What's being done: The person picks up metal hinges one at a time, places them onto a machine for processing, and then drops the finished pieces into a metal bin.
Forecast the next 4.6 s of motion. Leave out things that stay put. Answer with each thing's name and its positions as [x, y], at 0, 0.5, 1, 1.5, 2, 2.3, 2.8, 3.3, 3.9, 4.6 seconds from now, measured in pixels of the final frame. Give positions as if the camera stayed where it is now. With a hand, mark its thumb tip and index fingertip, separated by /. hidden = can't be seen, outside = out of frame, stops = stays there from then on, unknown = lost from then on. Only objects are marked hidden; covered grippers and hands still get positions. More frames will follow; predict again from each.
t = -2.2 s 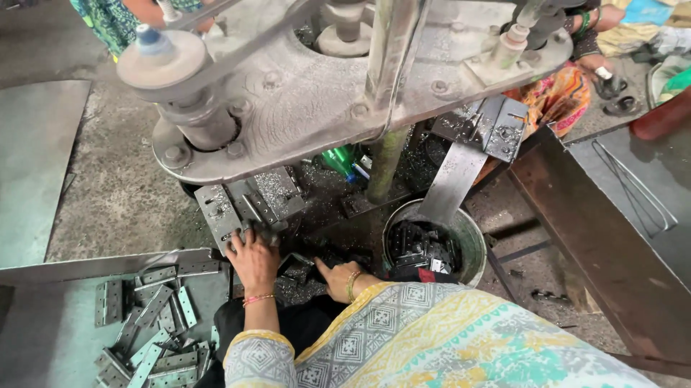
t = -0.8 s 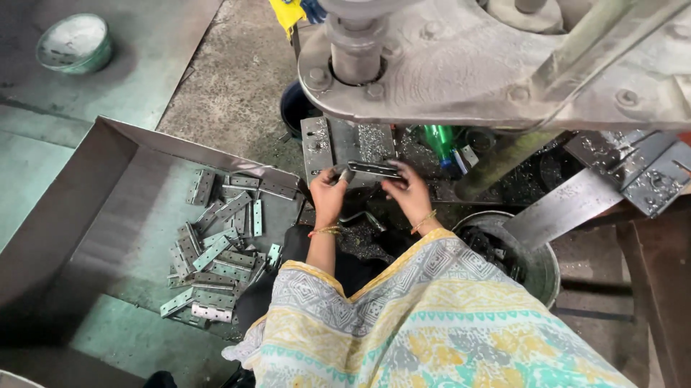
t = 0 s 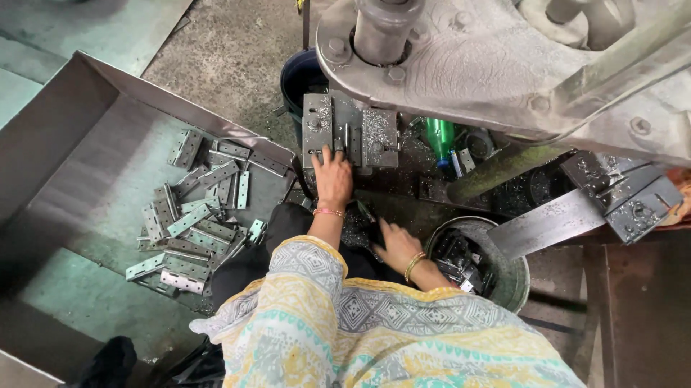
steel butt hinge: [347, 142] [347, 136] [345, 132] [344, 128] [340, 114] [342, 114] stops
steel butt hinge: hidden hidden hidden hidden hidden hidden hidden [235, 184] [251, 183] [281, 160]
left hand: [347, 166]/[344, 164] [344, 163]/[343, 157] [342, 156]/[340, 148] [341, 151]/[339, 145] [340, 148]/[336, 141] [341, 146]/[337, 140] [338, 146]/[337, 140] [250, 195]/[242, 188] [256, 196]/[249, 186] [289, 165]/[273, 145]

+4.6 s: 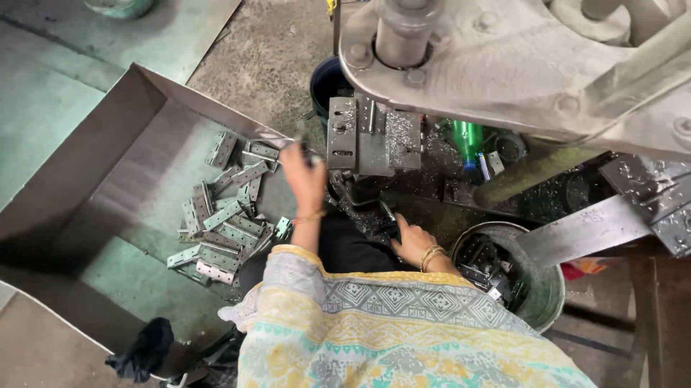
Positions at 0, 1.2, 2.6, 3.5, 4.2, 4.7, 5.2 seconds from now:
steel butt hinge: [308, 154] [374, 135] [373, 125] [372, 118] [369, 119] [370, 115] [373, 138]
machine lever with black cloth grip: [391, 220] [395, 226] [393, 218] [393, 233] [393, 232] [391, 236] [393, 218]
left hand: [315, 159]/[301, 139] [376, 163]/[380, 149] [370, 152]/[368, 150] [366, 144]/[365, 141] [365, 143]/[363, 138] [365, 146]/[363, 136] [368, 168]/[364, 164]
right hand: [394, 243]/[399, 212] [396, 248]/[402, 217] [398, 240]/[402, 208] [401, 253]/[403, 222] [398, 252]/[399, 220] [399, 259]/[399, 227] [396, 238]/[401, 208]

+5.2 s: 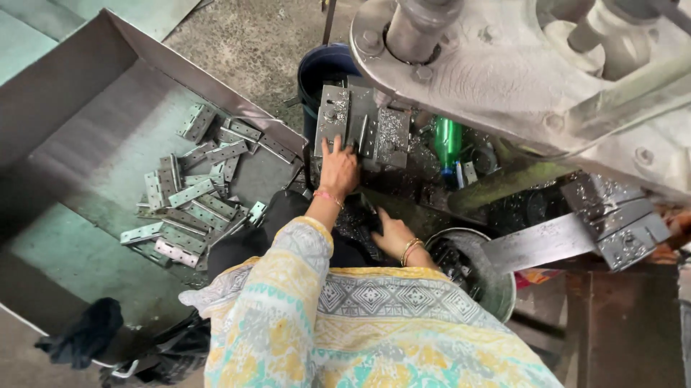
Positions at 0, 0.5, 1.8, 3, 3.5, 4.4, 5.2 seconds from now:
steel butt hinge: [362, 135] [360, 146] [358, 138] [359, 124] [362, 120] [357, 110] [364, 102]
machine lever with black cloth grip: [373, 216] [370, 214] [377, 207] [371, 226] [372, 231] [367, 232] [378, 215]
left hand: [354, 163]/[350, 160] [354, 175]/[354, 165] [360, 165]/[356, 159] [354, 150]/[353, 143] [352, 146]/[351, 135] [353, 145]/[351, 138] [205, 188]/[191, 172]
right hand: [375, 235]/[381, 206] [372, 232]/[381, 205] [376, 213]/[381, 193] [376, 247]/[380, 214] [377, 250]/[380, 217] [376, 248]/[382, 219] [381, 235]/[383, 207]

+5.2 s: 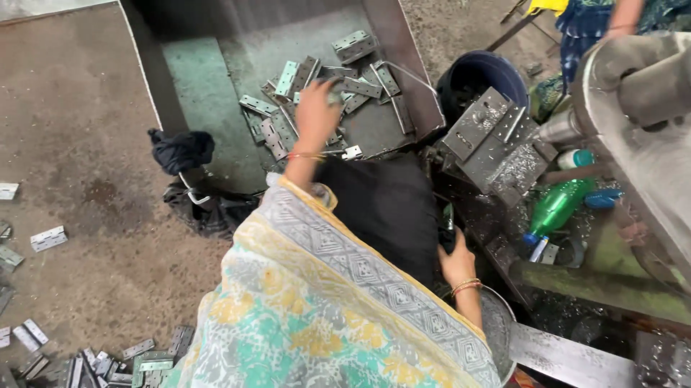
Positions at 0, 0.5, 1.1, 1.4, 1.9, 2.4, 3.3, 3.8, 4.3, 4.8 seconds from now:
steel butt hinge: [274, 138] [264, 128] [292, 109] [473, 120] [501, 159] [503, 148] [498, 145] stops
machine lever with black cloth grip: [447, 228] [446, 229] [443, 228] [441, 227] [446, 232] [446, 231] [436, 234] [436, 238] [439, 235] [444, 229]
left hand: [337, 100]/[336, 79] [281, 146]/[256, 125] [290, 123]/[284, 95] [427, 121]/[460, 96] [470, 188]/[481, 176] [477, 175]/[474, 170] [475, 179]/[473, 173] stops
right hand: [438, 246]/[457, 225] [438, 245]/[456, 224] [433, 245]/[455, 227] [429, 245]/[453, 227] [435, 251]/[457, 229] [436, 255]/[458, 231] [425, 254]/[449, 235] [424, 250]/[448, 233] [426, 255]/[449, 236] [434, 249]/[455, 233]

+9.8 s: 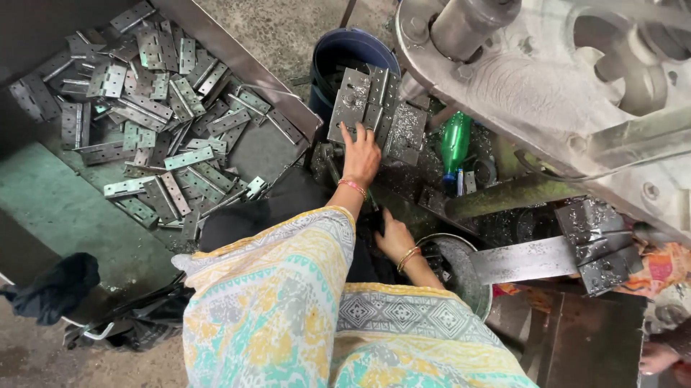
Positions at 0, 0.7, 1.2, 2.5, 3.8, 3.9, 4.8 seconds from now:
machine lever with black cloth grip: [376, 213] [367, 223] [374, 212] [372, 220] [368, 224] stops
left hand: [373, 151]/[368, 148] [373, 153]/[369, 145] [373, 154]/[369, 146] [373, 146]/[370, 144] [371, 144]/[366, 135] [369, 141]/[364, 132] [370, 136]/[366, 131]
right hand: [377, 234]/[386, 206] [364, 243]/[375, 215] [374, 231]/[383, 205] [372, 239]/[380, 212] [373, 243]/[377, 217] [372, 247]/[372, 224] [369, 244]/[376, 215]

